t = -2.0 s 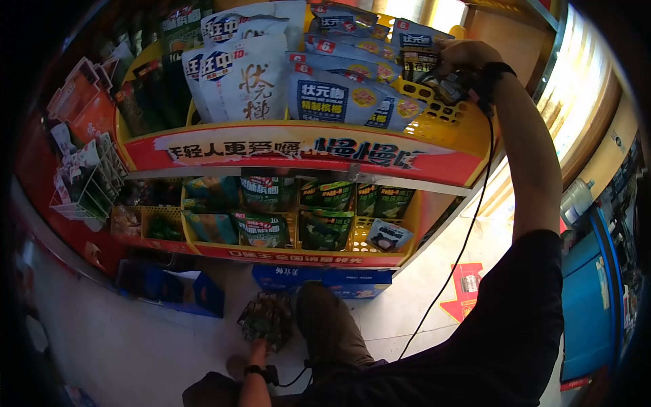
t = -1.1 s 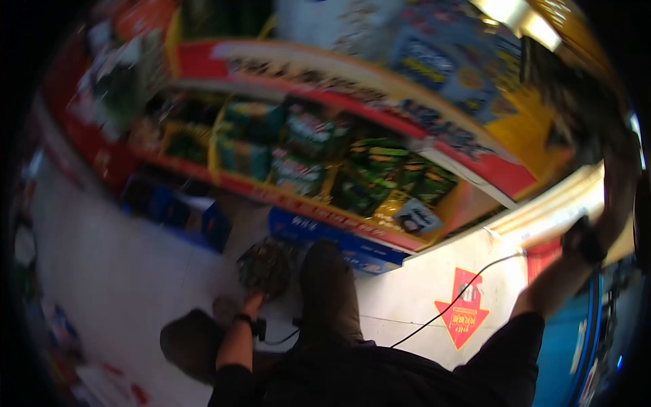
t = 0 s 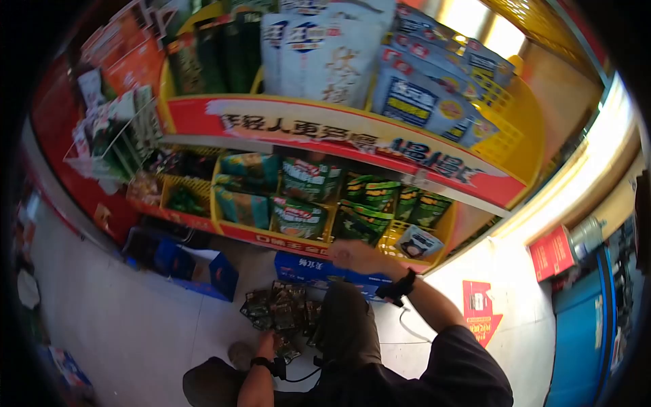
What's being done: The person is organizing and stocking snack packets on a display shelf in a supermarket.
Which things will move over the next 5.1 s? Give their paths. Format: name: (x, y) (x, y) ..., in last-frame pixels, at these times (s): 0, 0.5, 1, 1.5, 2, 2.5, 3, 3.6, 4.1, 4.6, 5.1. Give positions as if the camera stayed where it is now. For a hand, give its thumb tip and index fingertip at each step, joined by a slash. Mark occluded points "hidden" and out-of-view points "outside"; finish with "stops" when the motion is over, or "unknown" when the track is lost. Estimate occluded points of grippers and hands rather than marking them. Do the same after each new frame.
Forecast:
bunch of blue-grey snack packets: (422, 97) (422, 97) (424, 94) (422, 90) (436, 83) (501, 70) (319, 292) (381, 314) (368, 318) (376, 318) (376, 318)
left hand: (274, 325)/(276, 332) (261, 273)/(263, 275) (301, 268)/(303, 267) (293, 262)/(298, 257) (374, 153)/(385, 107) (373, 151)/(376, 102) (281, 288)/(300, 289) (315, 304)/(318, 302) (296, 309)/(300, 306) (310, 287)/(314, 285) (287, 295)/(291, 294)
right hand: (335, 262)/(330, 254) (439, 100)/(465, 54) (433, 97)/(454, 69) (434, 87)/(451, 63) (453, 74)/(473, 57) (549, 67)/(556, 67) (327, 267)/(334, 253) (398, 305)/(401, 308) (377, 326)/(382, 323) (514, 151)/(511, 124) (413, 63)/(423, 32)

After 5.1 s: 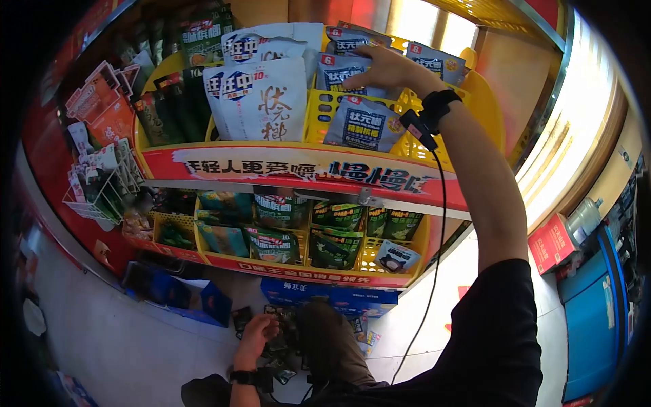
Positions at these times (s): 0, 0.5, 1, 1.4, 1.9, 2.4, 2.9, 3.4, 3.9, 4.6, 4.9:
bunch of blue-grey snack packets: (351, 75) (370, 56) (394, 288) (374, 341) stops
bunch of blue-grey snack packets: (437, 65) (437, 65) (437, 65) (437, 65) (437, 65) (430, 62) (432, 63) (430, 63) (430, 64) (474, 64) (564, 205)
blue-grey snack packet: (363, 126) (363, 126) (363, 126) (363, 126) (376, 128) (365, 136) (370, 138) (372, 138) stops
left hand: (266, 317)/(270, 315) (257, 322)/(262, 319) (280, 292)/(288, 290) (289, 302)/(293, 300) (382, 121)/(389, 101) (377, 122)/(377, 115) (374, 119)/(372, 112) (377, 121)/(376, 113) stops
right hand: (346, 84)/(358, 49) (384, 41)/(390, 36) (422, 270)/(418, 258) (388, 340)/(386, 349) (421, 282)/(410, 268) (427, 60)/(436, 36) (427, 71)/(429, 56) (430, 71)/(428, 55) (427, 68)/(425, 57) (493, 65)/(499, 52) (560, 248)/(565, 240)

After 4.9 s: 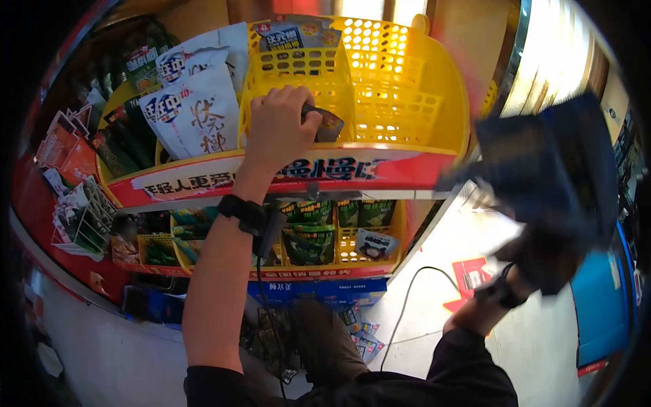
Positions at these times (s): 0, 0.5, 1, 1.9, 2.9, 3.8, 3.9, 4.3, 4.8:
bunch of blue-grey snack packets: (544, 173) (379, 331) (369, 332) (355, 332) (355, 332) hidden hidden hidden hidden
bunch of blue-grey snack packets: (295, 36) (295, 36) (295, 36) (288, 34) outside (331, 317) (333, 328) (335, 334) (337, 321)
blue-grey snack packet: (319, 123) (317, 123) (322, 129) (332, 129) (319, 100) (290, 336) (286, 343) (296, 341) (306, 334)
left hand: (313, 112)/(308, 102) (318, 117)/(314, 106) (317, 120)/(316, 110) (310, 115)/(310, 108) (289, 101)/(288, 95) (289, 318)/(289, 319) (284, 325)/(281, 326) (290, 324)/(288, 323) (276, 319)/(277, 315)
right hand: (547, 224)/(552, 214) (391, 329)/(389, 329) (375, 331)/(379, 327) (297, 45)/(312, 10) outside (325, 312)/(326, 304) (328, 319)/(328, 314) (326, 326)/(325, 318) (305, 335)/(308, 333)

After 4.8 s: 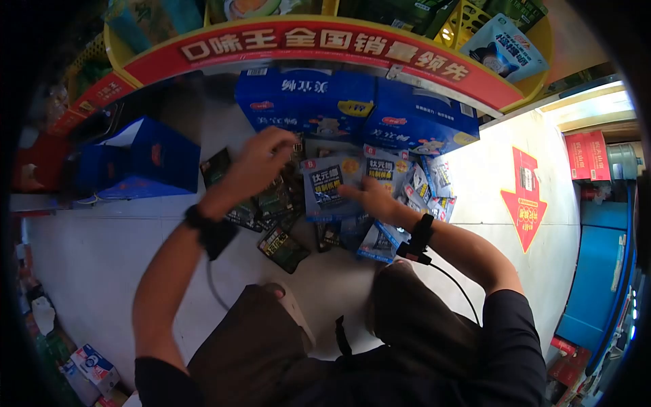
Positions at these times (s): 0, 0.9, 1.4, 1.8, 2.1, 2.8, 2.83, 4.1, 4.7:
blue-grey snack packet: (331, 187) (319, 195) (348, 183) (362, 203) (368, 199) (362, 200) (363, 200) (363, 205) (365, 205)
right hand: (339, 187)/(341, 186) (327, 191)/(324, 191) (359, 186)/(358, 183) (373, 205)/(372, 203) (378, 204)/(377, 204) (374, 205)/(378, 202) (374, 205)/(378, 202) (376, 211)/(375, 203) (378, 210)/(378, 205)

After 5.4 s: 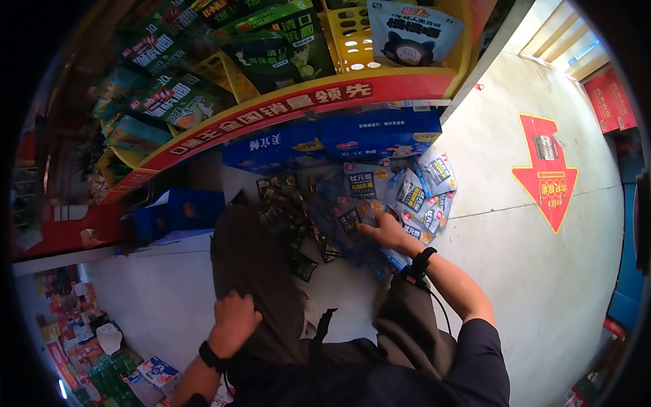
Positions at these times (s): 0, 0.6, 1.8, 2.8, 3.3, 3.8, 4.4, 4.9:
blue-grey snack packet: (352, 222) (327, 230) (348, 230) hidden hidden hidden hidden hidden
blue-grey snack packet: hidden hidden (377, 246) (348, 212) (345, 214) (351, 208) hidden hidden
blue-grey snack packet: (412, 232) (412, 232) hidden (385, 247) (392, 236) (363, 248) (365, 252) (349, 222)
left hand: (256, 314)/(247, 300) (324, 221)/(323, 203) (357, 207)/(363, 220) (336, 189)/(336, 194) (336, 193)/(335, 198) (350, 207)/(354, 224) (363, 221)/(365, 229) (335, 197)/(335, 204)
right hand: (361, 225)/(367, 218) (340, 227)/(337, 225) (389, 254)/(391, 238) (381, 254)/(404, 235) (394, 247)/(401, 235) (367, 231)/(376, 222) (369, 227)/(376, 223) (409, 205)/(415, 210)

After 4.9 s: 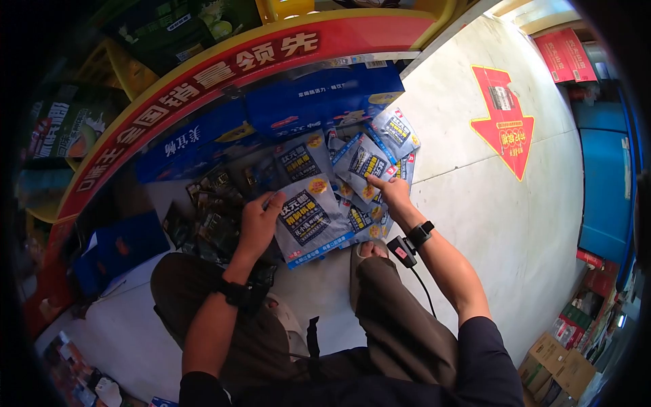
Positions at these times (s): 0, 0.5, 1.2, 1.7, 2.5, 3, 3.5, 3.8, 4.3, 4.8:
blue-grey snack packet: (308, 220) (311, 222) (313, 268) hidden hidden hidden hidden hidden hidden hidden
blue-grey snack packet: (366, 166) (361, 225) (332, 237) (321, 243) (290, 232) (289, 227) (280, 248) (274, 243) hidden hidden
blue-grey snack packet: (395, 131) (395, 131) (395, 131) (395, 131) (395, 131) (411, 138) (319, 225) (311, 231) (309, 232) (306, 237)
left hand: (284, 191)/(284, 198) (294, 195)/(291, 197) (300, 201)/(309, 207) (302, 208)/(302, 208) (270, 201)/(266, 199) (266, 196)/(261, 194) (276, 193)/(275, 190) (274, 194)/(277, 194) (275, 203)/(282, 195) (285, 208)/(290, 195)
right hand: (370, 178)/(376, 182) (388, 208)/(382, 194) (327, 215)/(326, 215) (323, 210)/(325, 205) (395, 137)/(400, 144) (418, 141)/(411, 135) (335, 225)/(331, 217) (322, 227)/(321, 209) (320, 232)/(320, 191) (312, 238)/(302, 219)

